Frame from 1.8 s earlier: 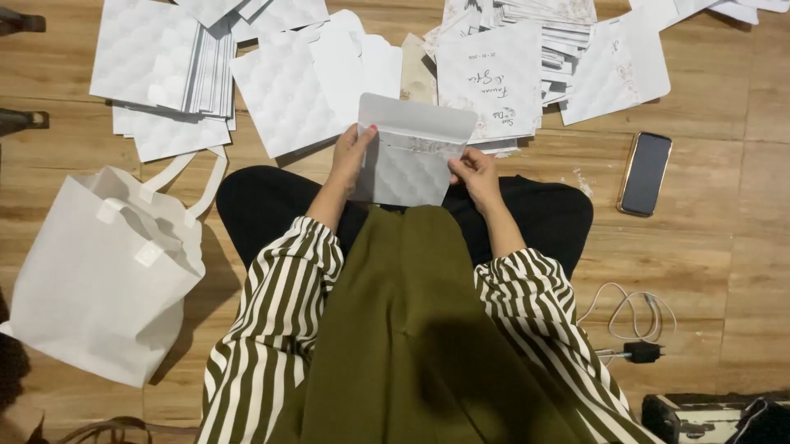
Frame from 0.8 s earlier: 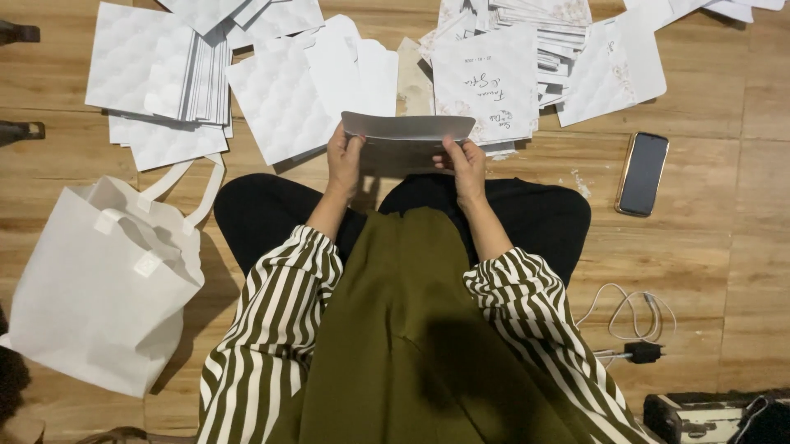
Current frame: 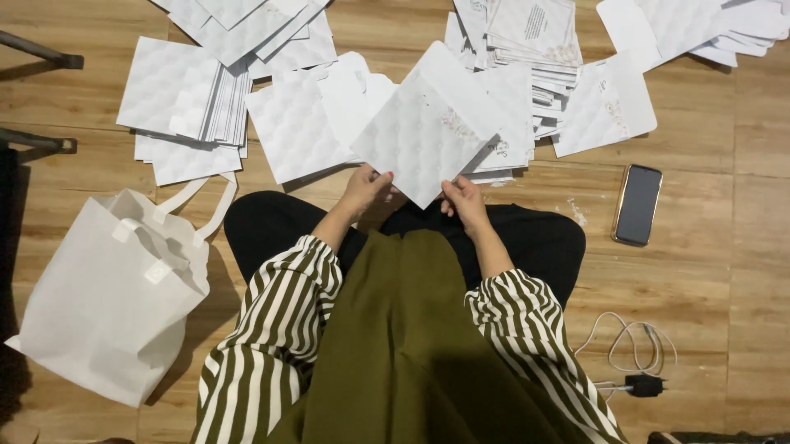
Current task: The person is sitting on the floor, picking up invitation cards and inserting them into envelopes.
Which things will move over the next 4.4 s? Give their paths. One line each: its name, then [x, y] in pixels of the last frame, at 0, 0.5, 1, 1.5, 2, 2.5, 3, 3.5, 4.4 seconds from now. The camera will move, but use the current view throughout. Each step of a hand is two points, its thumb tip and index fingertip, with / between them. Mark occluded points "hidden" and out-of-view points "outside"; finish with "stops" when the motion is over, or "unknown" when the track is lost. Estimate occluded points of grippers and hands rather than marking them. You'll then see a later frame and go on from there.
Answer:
white embossed envelope with card inside: [426, 126] [299, 23] stops
floral invitation card: [504, 118] [504, 118] [496, 107] [497, 134] [478, 161] [474, 157] [457, 149] [492, 110] [462, 164]
white embossed envelope: [305, 120] [305, 120] [305, 120] [305, 120] [305, 120] [305, 120] [312, 127] [344, 140] [371, 176]
left hand: [389, 175]/[384, 169] [269, 68]/[237, 59] [332, 166]/[344, 141] [438, 195]/[434, 170] [424, 189]/[421, 186] [376, 188]/[390, 171] [284, 162]/[327, 139] [351, 161]/[353, 163] [380, 185]/[380, 189]
right hand: [445, 182]/[444, 182] [445, 184]/[441, 185] [476, 157]/[522, 129] [491, 178]/[535, 162] [506, 173]/[523, 162] [467, 188]/[484, 184] [461, 190]/[474, 183] [494, 160]/[508, 142] [483, 179]/[482, 170]

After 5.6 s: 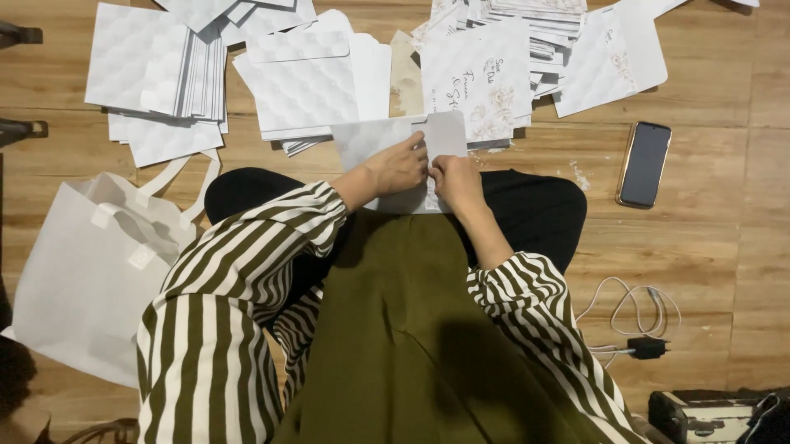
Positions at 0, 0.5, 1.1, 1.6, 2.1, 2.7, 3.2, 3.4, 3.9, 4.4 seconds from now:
white embossed envelope: [397, 162] [365, 94] outside hidden hidden hidden hidden hidden hidden hidden
floral invitation card: [476, 84] [476, 84] [484, 104] [462, 110] [459, 114] [480, 103] [486, 106] [445, 112] [437, 117] [424, 147]
white embossed envelope: [304, 81] [304, 81] [304, 81] [312, 58] [304, 49] [325, 36] [343, 81] [351, 80] [364, 66] [386, 110]
left hand: [413, 170]/[414, 172] [370, 101]/[374, 105] [270, 62]/[284, 34] [326, 144]/[335, 94] [356, 127]/[358, 117] [312, 76]/[313, 81] [378, 141]/[381, 95] [373, 134]/[359, 88] [372, 116]/[318, 72] [370, 128]/[344, 123]
right hand: [431, 173]/[434, 168] [474, 164]/[474, 156] [480, 147]/[522, 130] [482, 146]/[488, 133] [480, 146]/[483, 136] [498, 145]/[500, 133] [493, 148]/[506, 135] [450, 160]/[464, 142] [460, 169]/[466, 164] [450, 176]/[463, 158]

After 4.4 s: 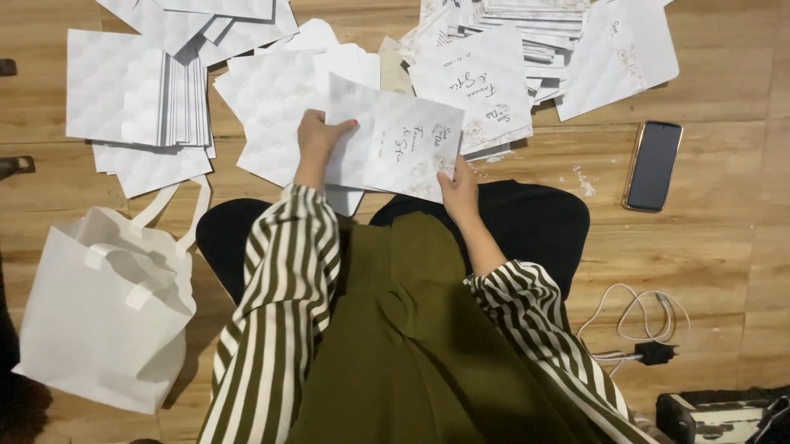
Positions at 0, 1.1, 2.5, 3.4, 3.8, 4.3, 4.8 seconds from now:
floral invitation card: [410, 146] [429, 116] [420, 154] [433, 139] [420, 144] [414, 145] [411, 144]
white embossed envelope: [352, 133] [306, 163] [341, 194] [345, 181] [341, 184] [352, 202] [358, 203]
left hand: [353, 126]/[326, 121] [309, 129]/[274, 79] [374, 204]/[374, 183] [382, 202]/[392, 183] [374, 211]/[394, 192] [344, 159]/[350, 149] [327, 167]/[343, 154]
right hand: [440, 173]/[452, 153] [458, 146]/[463, 120] [470, 147]/[466, 143] [478, 153]/[477, 142] [465, 160]/[469, 130] [456, 155]/[450, 130] [450, 153]/[452, 131]

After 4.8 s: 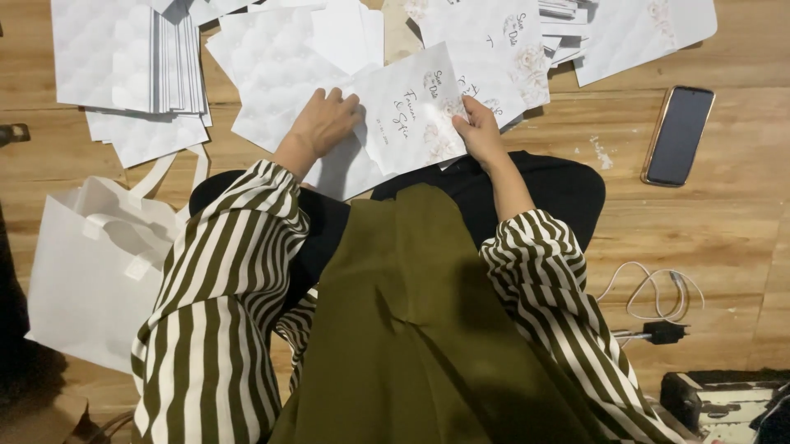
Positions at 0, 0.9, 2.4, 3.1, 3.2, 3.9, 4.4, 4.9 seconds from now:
white embossed envelope: [343, 148] [350, 154] [353, 145] [354, 134] [354, 134] [362, 130] stops
left hand: [327, 133]/[343, 119] [338, 92]/[336, 86] [354, 144]/[369, 143] [370, 127]/[375, 130] [371, 130]/[376, 130] [392, 128]/[385, 135] [396, 129]/[390, 136] [398, 125]/[391, 135]
right hand: [454, 120]/[457, 97] [450, 129]/[445, 106] [437, 115]/[440, 109] [439, 96]/[437, 93] [442, 101]/[447, 98] [451, 118]/[456, 114] [450, 111]/[454, 106] [436, 115]/[442, 116]

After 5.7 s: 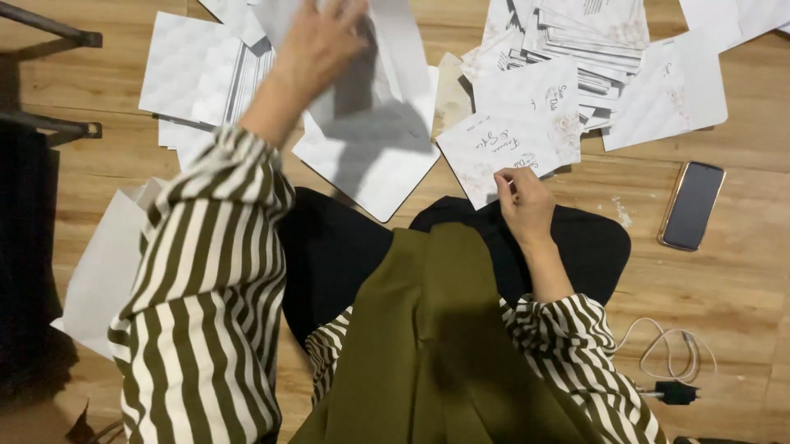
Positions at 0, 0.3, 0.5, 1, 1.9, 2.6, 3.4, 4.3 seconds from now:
floral invitation card: [491, 150] [504, 155] [507, 156] [491, 161] [488, 125] [462, 145] [506, 131] [473, 153]
white embossed envelope: [364, 163] [364, 163] [364, 163] [364, 163] [385, 151] [368, 158] [407, 130] [411, 133]
right hand: [499, 176]/[502, 177] [517, 171]/[534, 157] [504, 175]/[554, 155] [517, 171]/[540, 160] [501, 169]/[500, 172] [490, 174]/[487, 165] [528, 157]/[528, 154] [504, 169]/[502, 165]

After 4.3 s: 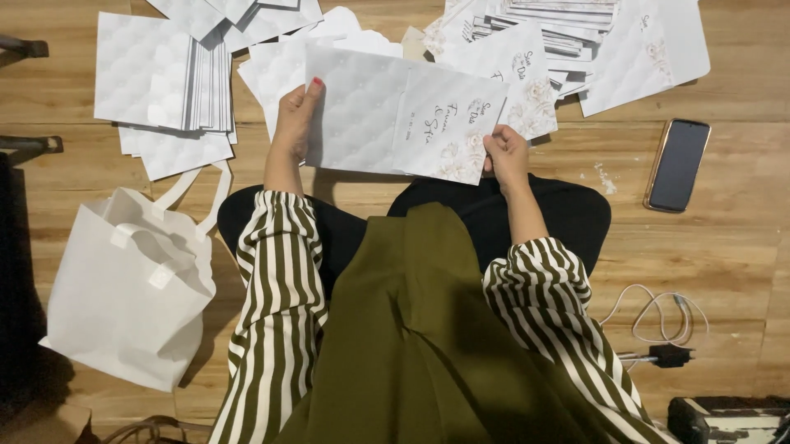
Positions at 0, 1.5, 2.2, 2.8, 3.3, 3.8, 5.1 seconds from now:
floral invitation card: [449, 126] [442, 129] [441, 131] [448, 133] [453, 137] [450, 139] [463, 138]
white embossed envelope: [364, 109] [339, 127] [369, 123] [375, 126] [383, 131] [389, 135] [411, 128]
left hand: [318, 82]/[328, 93] [344, 138]/[368, 129] [383, 132]/[381, 138] [399, 135]/[401, 138] [405, 137]/[408, 140] [412, 141]/[416, 142] [419, 137]/[429, 138]
right hand: [487, 140]/[485, 137] [481, 144]/[480, 137] [483, 138]/[480, 135] [485, 148]/[486, 149] [490, 151]/[492, 153] [483, 153]/[488, 157] [498, 140]/[498, 138]

